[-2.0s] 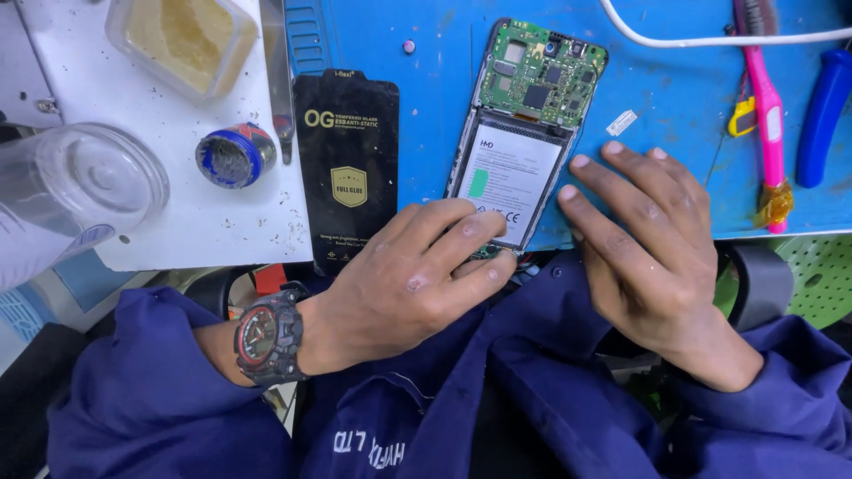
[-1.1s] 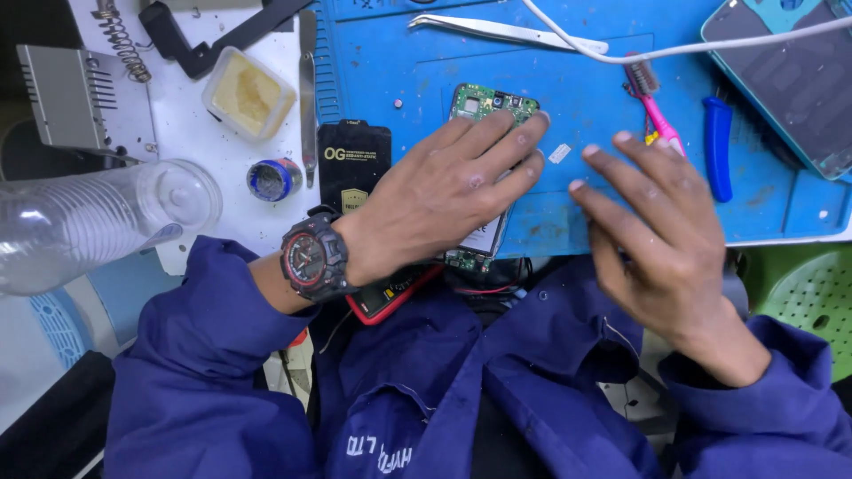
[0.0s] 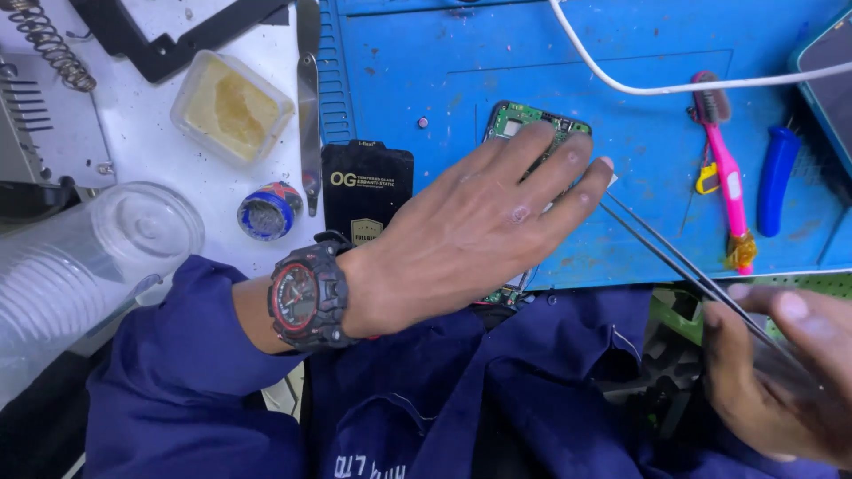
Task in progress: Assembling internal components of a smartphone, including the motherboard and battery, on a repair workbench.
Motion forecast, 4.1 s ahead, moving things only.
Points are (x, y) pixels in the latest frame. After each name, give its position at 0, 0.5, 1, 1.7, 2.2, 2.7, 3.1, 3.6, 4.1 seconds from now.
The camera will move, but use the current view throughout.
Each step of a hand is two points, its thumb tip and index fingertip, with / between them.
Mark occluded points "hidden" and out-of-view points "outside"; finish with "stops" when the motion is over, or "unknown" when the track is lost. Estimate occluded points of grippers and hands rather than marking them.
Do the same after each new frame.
curved metal tweezers: (719, 293) (715, 274) (708, 278) (724, 295) (754, 343) (613, 351) (592, 306) stops
left hand: (543, 195)/(598, 166) (558, 178)/(597, 155) (555, 180)/(590, 169) (549, 185)/(582, 173) (531, 190)/(589, 172) (534, 194)/(587, 178) (543, 195)/(578, 180) (540, 194)/(580, 182) (544, 207)/(574, 193)
right hand: (715, 294)/(775, 297) (662, 265)/(649, 234) (652, 273)/(632, 242) (655, 285)/(641, 250) (681, 318)/(654, 288) (599, 315)/(566, 275) (624, 277)/(566, 237) (619, 275)/(564, 236) (612, 279)/(561, 237)

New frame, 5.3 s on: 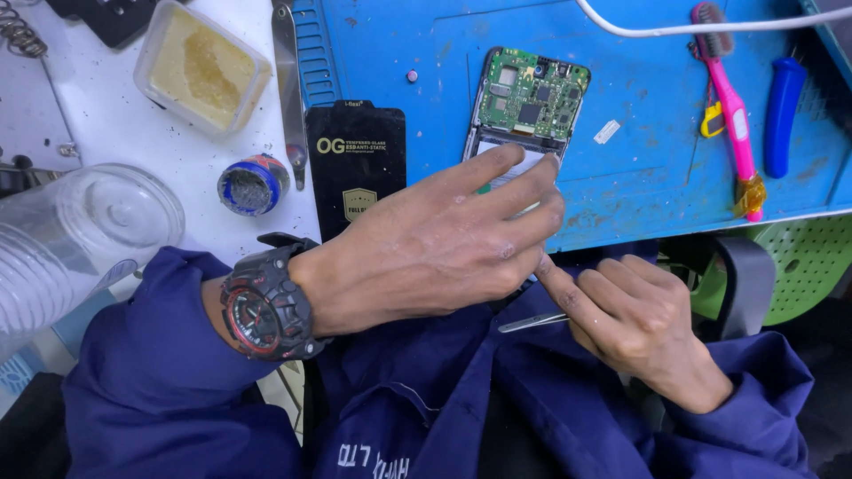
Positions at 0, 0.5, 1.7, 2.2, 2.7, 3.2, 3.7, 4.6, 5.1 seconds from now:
curved metal tweezers: (559, 318) (560, 326) (641, 364) (644, 366) (571, 373) (558, 375) (546, 373) (647, 355) (656, 323)
left hand: (528, 234)/(507, 231) (528, 246)/(535, 217) (526, 243)/(523, 223) (535, 220)/(497, 245) (539, 225)/(508, 244) (545, 225)/(506, 241) (546, 226)/(507, 247) (544, 236)/(506, 252) (554, 253)/(505, 245)
right hand: (567, 281)/(537, 258) (572, 294)/(539, 261) (602, 334)/(595, 307) (602, 341)/(603, 312) (544, 351)/(555, 324) (526, 347)/(547, 323) (516, 343)/(536, 320) (563, 310)/(568, 297) (568, 295)/(569, 279)

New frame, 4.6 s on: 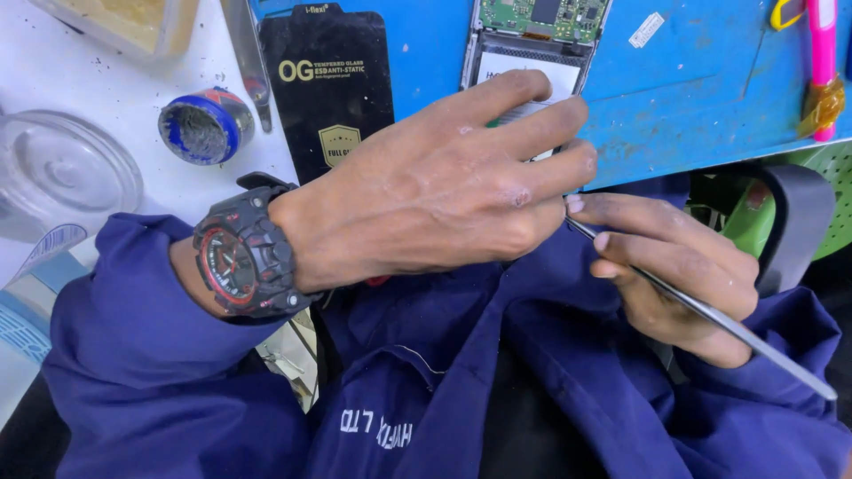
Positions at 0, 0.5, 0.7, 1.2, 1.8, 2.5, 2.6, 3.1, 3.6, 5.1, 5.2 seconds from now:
curved metal tweezers: (695, 306) (705, 267) (706, 253) (705, 253) (705, 249) (697, 254) (699, 257) (605, 329) (598, 324) (761, 398) (785, 402)
left hand: (568, 167)/(521, 191) (581, 188)/(519, 183) (567, 175)/(510, 188) (581, 169)/(527, 176) (576, 170)/(528, 175) (562, 165)/(501, 191) (563, 167)/(501, 192) (554, 159)/(502, 204) (561, 159)/(504, 197) (548, 227)/(559, 206) (528, 223)/(567, 201)
right hand: (590, 257)/(596, 242) (595, 239)/(596, 221) (602, 235)/(598, 215) (591, 228)/(595, 214) (596, 231)/(598, 214) (595, 230)/(597, 219) (601, 240)/(604, 225) (563, 275)/(564, 238) (554, 262)/(550, 231) (694, 324)/(686, 295) (714, 329)/(699, 300)

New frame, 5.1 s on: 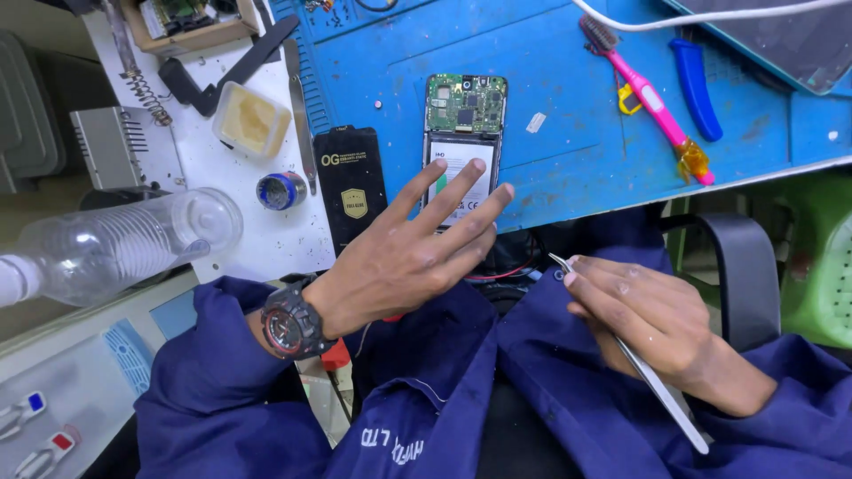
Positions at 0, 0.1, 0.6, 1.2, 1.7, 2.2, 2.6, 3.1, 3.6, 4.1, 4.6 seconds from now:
curved metal tweezers: (631, 354) (649, 356) (648, 237) (579, 195) (567, 203) (572, 201) (567, 197) (573, 191) (574, 156) (579, 150) (584, 139)
left hand: (478, 239)/(487, 226) (465, 237)/(491, 222) (440, 244)/(488, 221) (458, 233)/(471, 209) (453, 228)/(463, 206) (453, 230)/(462, 207) (451, 229)/(462, 208) (449, 229)/(462, 210) stops
right hand: (576, 299)/(567, 277) (590, 302)/(577, 280) (560, 240)/(545, 222) (516, 211)/(511, 201) (509, 214)/(508, 205) (513, 211)/(512, 200) (510, 206)/(508, 195) (511, 200)/(511, 191) (522, 175)/(523, 164) (525, 161)/(526, 153) (530, 148)/(531, 138)

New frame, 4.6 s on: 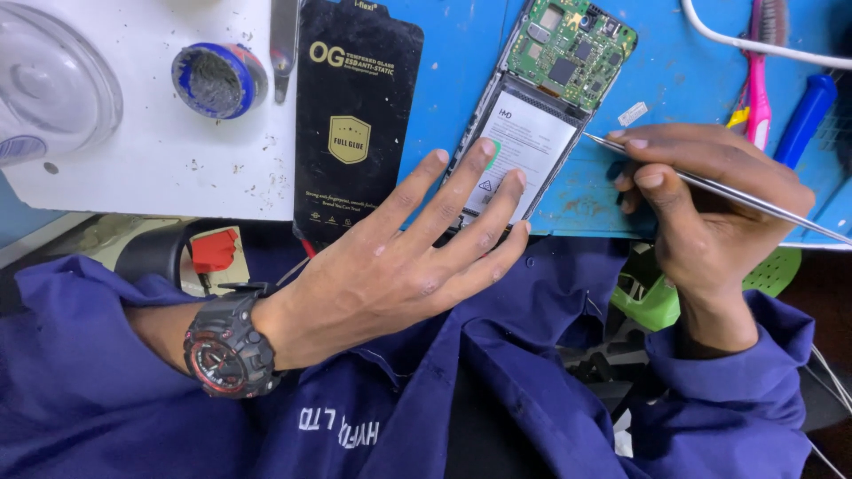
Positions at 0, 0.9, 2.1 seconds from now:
curved metal tweezers: (722, 189) (735, 172) (767, 317)
left hand: (481, 238)/(520, 221) (476, 235)/(519, 219) (484, 261)/(527, 246)
right hand: (641, 168)/(633, 148) (647, 148)/(642, 133) (685, 254)/(669, 245)

